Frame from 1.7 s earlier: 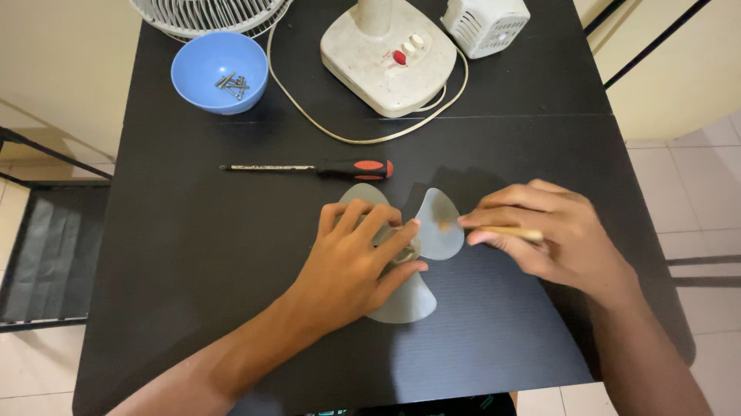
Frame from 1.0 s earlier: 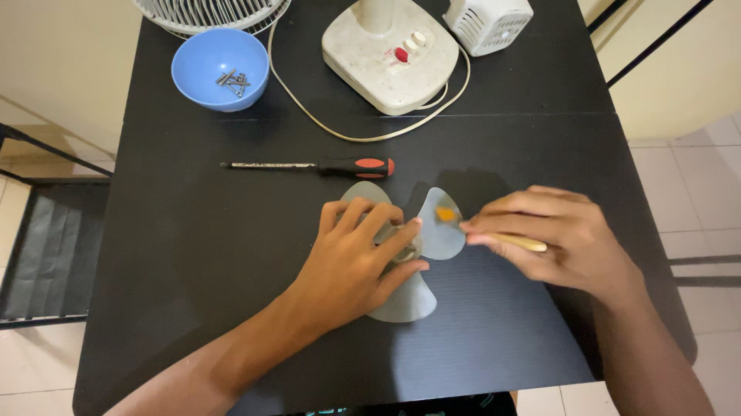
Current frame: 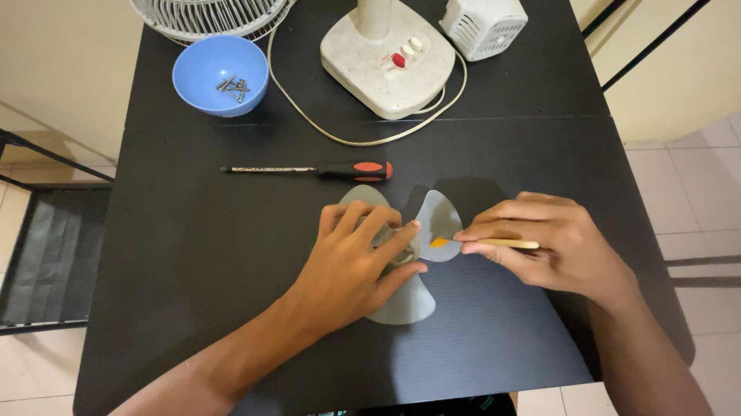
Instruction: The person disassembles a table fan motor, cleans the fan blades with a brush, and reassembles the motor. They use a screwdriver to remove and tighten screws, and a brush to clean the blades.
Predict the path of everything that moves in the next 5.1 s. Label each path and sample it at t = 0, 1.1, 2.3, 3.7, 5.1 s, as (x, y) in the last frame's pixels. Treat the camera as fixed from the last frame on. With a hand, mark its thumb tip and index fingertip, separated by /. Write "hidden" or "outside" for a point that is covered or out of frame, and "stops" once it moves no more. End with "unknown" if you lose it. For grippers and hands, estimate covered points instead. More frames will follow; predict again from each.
wooden brush with orange bristles: (486, 243) (481, 235) (479, 241) (489, 254) (493, 227)
left hand: (421, 274)/(416, 230) (424, 273)/(418, 229) (424, 272)/(416, 226) (422, 274)/(414, 207) (423, 267)/(411, 206)
right hand: (471, 252)/(465, 237) (467, 241)/(459, 226) (468, 257)/(459, 245) (467, 262)/(462, 254) (469, 222)/(475, 223)

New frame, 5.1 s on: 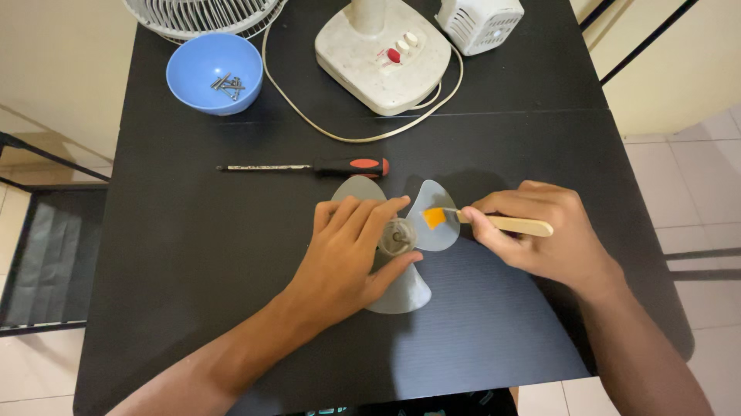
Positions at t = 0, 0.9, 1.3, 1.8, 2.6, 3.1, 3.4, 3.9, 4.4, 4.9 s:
translucent three-blade fan propeller: (397, 237) (398, 236) (396, 234) (397, 234) (413, 238) (403, 229) (372, 236) stops
wooden brush with orange bristles: (489, 222) (483, 210) (476, 238) (483, 230) (464, 172) (446, 188) (426, 207) stops
left hand: (418, 263)/(405, 202) (416, 259)/(407, 203) (414, 257)/(405, 202) (411, 256)/(408, 206) (395, 260)/(425, 227) (400, 249)/(412, 207) (246, 99)/(244, 95) (167, 83)/(164, 77) (159, 90)/(161, 83) (264, 19)/(263, 15)
right hand: (464, 217)/(470, 218) (463, 207)/(464, 206) (447, 236)/(455, 241) (457, 230)/(455, 227) (457, 196)/(453, 166) (428, 194)/(424, 150) (296, 121)/(278, 91) (183, 80)/(188, 71) (185, 91)/(179, 74) (285, 4)/outside

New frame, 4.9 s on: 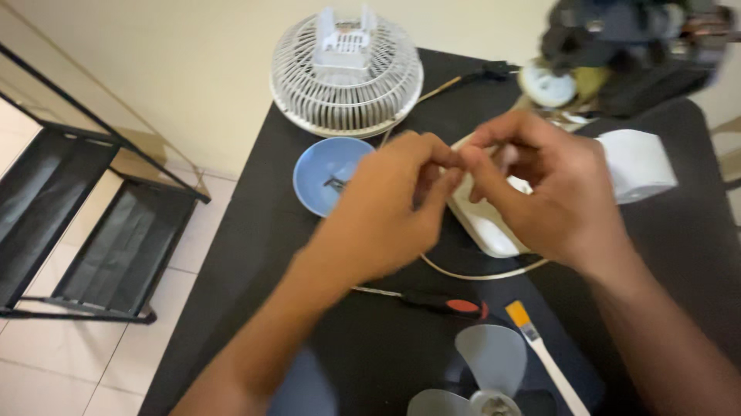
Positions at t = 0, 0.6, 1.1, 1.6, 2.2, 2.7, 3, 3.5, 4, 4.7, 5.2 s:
white fan stand with exposed motor: (544, 133) (504, 146) (512, 140) (508, 142) (510, 138) (509, 149) (538, 148) (546, 149) (545, 150) (543, 149) (536, 149)
long metal screw: hidden (623, 182) (682, 136) (651, 139) (697, 50) (665, 82) (650, 80) (650, 77) (646, 75) (647, 77) (643, 82)
left hand: (454, 177)/(450, 169) (533, 140)/(498, 103) (545, 140)/(536, 116) (541, 154)/(545, 141) (583, 120)/(565, 108) (544, 176)/(549, 130) (520, 103)/(491, 3) (541, 70)/outside (527, 64)/outside (526, 54)/outside (506, 51)/outside
right hand: (472, 161)/(475, 148) (628, 163)/(611, 156) (669, 169)/(671, 150) (664, 167)/(654, 145) (723, 65)/(709, 47) (676, 108)/(674, 82) (659, 105)/(658, 83) (649, 104)/(654, 80) (649, 101)/(651, 84) (643, 109)/(625, 105) (628, 136)/(616, 149)

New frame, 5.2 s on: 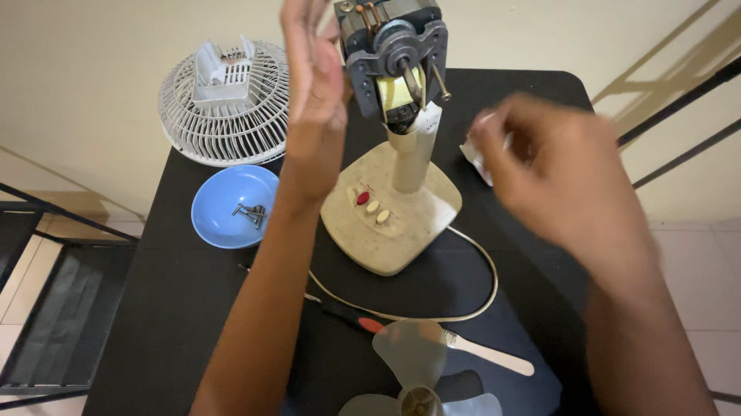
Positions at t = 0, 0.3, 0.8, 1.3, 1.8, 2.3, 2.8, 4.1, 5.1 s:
red and black screwdriver: (318, 300) (318, 300) (327, 296) (322, 270) (331, 288) stops
long metal screw: (440, 82) (440, 82) (440, 82) (440, 82) (440, 82) (446, 74) (449, 77) (451, 72) (449, 68)
left hand: (333, 66)/outside (353, 51)/(354, 6) (384, 68)/(365, 20) (388, 77)/(361, 16) (388, 74)/(359, 15) (391, 77)/(360, 10) (392, 77)/(362, 12) (394, 82)/(361, 13) (419, 73)/(369, 5)
right hand: (484, 125)/(485, 138) (421, 278)/(432, 258) (346, 316)/(355, 295) (350, 285)/(350, 263) (351, 286)/(354, 276) (454, 97)/(469, 88) (449, 94)/(472, 93) (460, 78)/(473, 109) (465, 73)/(461, 112)

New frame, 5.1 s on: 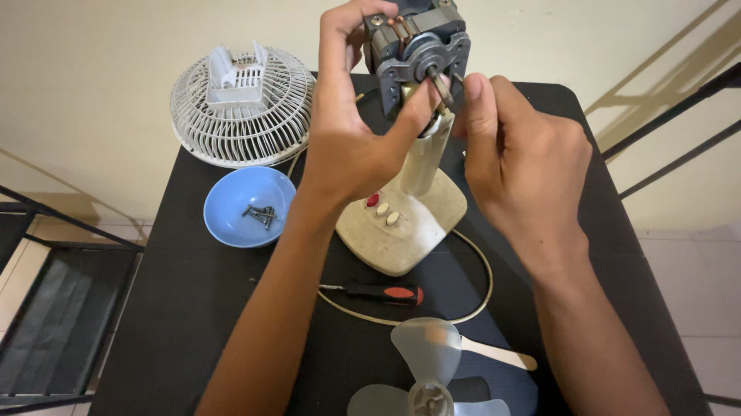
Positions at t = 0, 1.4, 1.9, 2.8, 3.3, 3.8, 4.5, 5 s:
red and black screwdriver: (345, 289) (345, 289) (345, 289) (359, 284) (627, 242) (619, 242) (618, 239) (609, 231)
left hand: (431, 82)/(388, 19) (427, 84)/(404, 27) (424, 89)/(404, 28) (430, 89)/(402, 17) (431, 79)/(394, 3) (427, 87)/(387, 6) stops
right hand: (474, 83)/(468, 120) (481, 96)/(495, 105) (475, 111)/(487, 118) (407, 308)/(413, 276) (659, 307)/(692, 265) (625, 309)/(676, 260) (615, 314)/(668, 261) (618, 314)/(655, 274)

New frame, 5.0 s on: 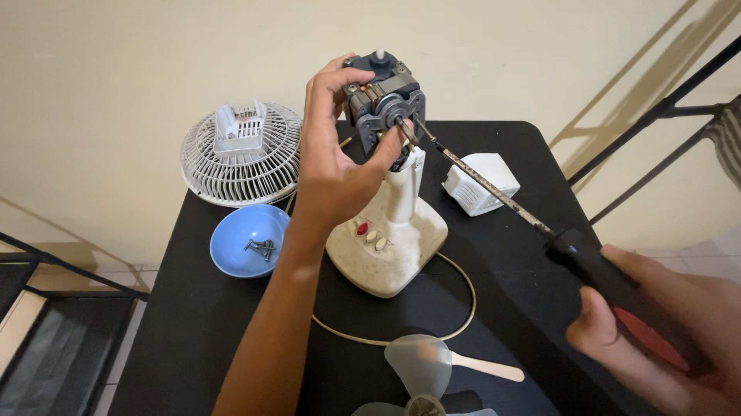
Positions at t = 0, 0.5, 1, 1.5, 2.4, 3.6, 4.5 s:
red and black screwdriver: (553, 237) (570, 220) (572, 218) (579, 206) (550, 235) (543, 224) (541, 229)
left hand: (397, 131)/(368, 81) (400, 132)/(365, 82) (420, 125)/(367, 81) (419, 129)/(367, 80) (410, 142)/(404, 141) (419, 133)/(428, 121) (387, 137)/(322, 82)
right hand: (575, 309)/(604, 274) (627, 278)/(641, 269) (629, 253)/(643, 259) (669, 214)/(632, 242) (595, 270)/(608, 271) (583, 279)/(614, 237) (572, 272)/(600, 251)

